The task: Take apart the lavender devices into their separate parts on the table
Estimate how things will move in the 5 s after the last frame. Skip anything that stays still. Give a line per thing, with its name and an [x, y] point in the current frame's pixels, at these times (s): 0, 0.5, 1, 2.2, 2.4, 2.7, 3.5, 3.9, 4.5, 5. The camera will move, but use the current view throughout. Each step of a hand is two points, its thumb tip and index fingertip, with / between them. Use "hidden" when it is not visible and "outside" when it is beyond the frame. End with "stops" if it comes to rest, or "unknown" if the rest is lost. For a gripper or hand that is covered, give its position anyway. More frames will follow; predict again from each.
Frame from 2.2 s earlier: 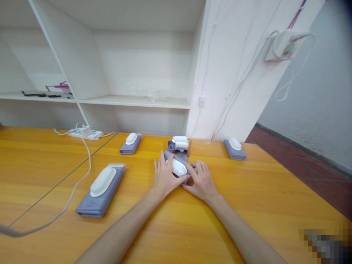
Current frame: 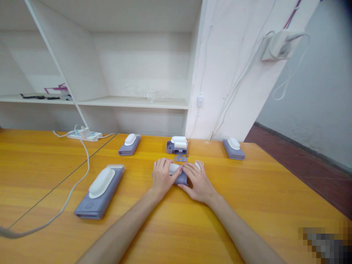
right hand: [181, 184]/[181, 169] [178, 191]/[174, 174] [180, 189]/[174, 174] [182, 178]/[182, 168] [181, 177]/[181, 171] [182, 175]/[181, 176] [185, 174]/[182, 178] [184, 176]/[180, 178] [184, 176]/[181, 177] [183, 178]/[181, 173]

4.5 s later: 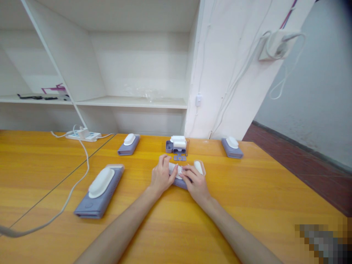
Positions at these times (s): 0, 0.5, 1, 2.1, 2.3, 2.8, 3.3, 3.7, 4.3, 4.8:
left hand: [176, 166]/[172, 158] [176, 166]/[172, 158] [176, 166]/[172, 158] [184, 176]/[176, 159] [183, 174]/[175, 159] [184, 175]/[174, 158] [181, 173]/[177, 163] [182, 172]/[178, 166] stops
right hand: [183, 175]/[180, 176] [182, 177]/[180, 172] [177, 183]/[179, 163] [178, 184]/[183, 160] [179, 182]/[182, 160] [181, 180]/[182, 160] [182, 179]/[180, 161] [180, 180]/[180, 161] [178, 184]/[178, 165] [176, 186]/[177, 165]

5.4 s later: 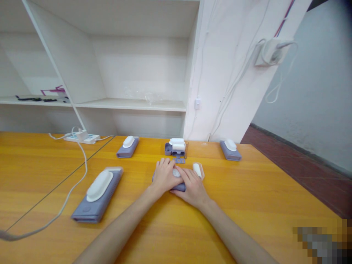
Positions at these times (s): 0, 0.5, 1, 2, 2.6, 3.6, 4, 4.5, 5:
lavender device body: [173, 181] [174, 181] [174, 180] [171, 180] [172, 177] [172, 177] [173, 177] [174, 178] [177, 173]
white oval cover: [175, 173] [176, 172] [177, 169] [181, 176] [190, 171] [191, 169] stops
left hand: [181, 173]/[175, 169] [182, 173]/[176, 169] [183, 168]/[177, 166] [177, 162]/[178, 163] [172, 169]/[170, 169] [174, 171]/[171, 169] [175, 172]/[170, 169] [176, 178]/[173, 166] [178, 183]/[173, 160]
right hand: [173, 190]/[176, 168] [175, 191]/[177, 166] [175, 188]/[182, 162] [181, 181]/[179, 171] [189, 173]/[188, 166] [191, 175]/[190, 171] [182, 178]/[183, 167] [176, 188]/[179, 168] [181, 184]/[187, 165]

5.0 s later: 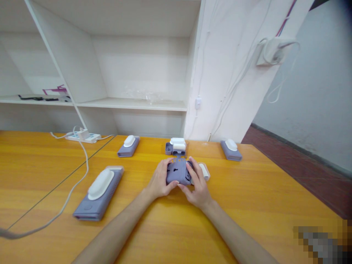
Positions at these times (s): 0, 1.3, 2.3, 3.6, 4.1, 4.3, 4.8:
lavender device body: [177, 172] [171, 167] stops
left hand: [178, 182]/[174, 160] [169, 162]/[161, 157] [169, 162]/[161, 157] [168, 164]/[158, 157] [173, 167]/[162, 159] [169, 163]/[161, 159] [171, 165]/[160, 156]
right hand: [181, 184]/[187, 165] [180, 182]/[179, 163] [181, 181]/[177, 164] [180, 180]/[181, 177] [180, 182]/[183, 179] [180, 180]/[183, 178] [181, 181]/[182, 174]

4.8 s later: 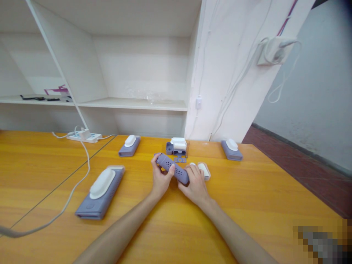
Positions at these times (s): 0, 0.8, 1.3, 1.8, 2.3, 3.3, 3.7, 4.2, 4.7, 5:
left hand: [172, 165]/[161, 156] [168, 160]/[160, 154] [169, 160]/[162, 155] [169, 161]/[163, 155] [169, 160]/[163, 155] [169, 161]/[161, 155] [164, 159]/[158, 155] stops
right hand: [182, 180]/[183, 173] [180, 181]/[179, 168] [178, 182]/[178, 169] [179, 183]/[177, 170] [180, 181]/[179, 176] [183, 181]/[183, 178] [180, 178]/[178, 166] [181, 179]/[179, 170] [180, 181]/[178, 173] [180, 180]/[178, 175]

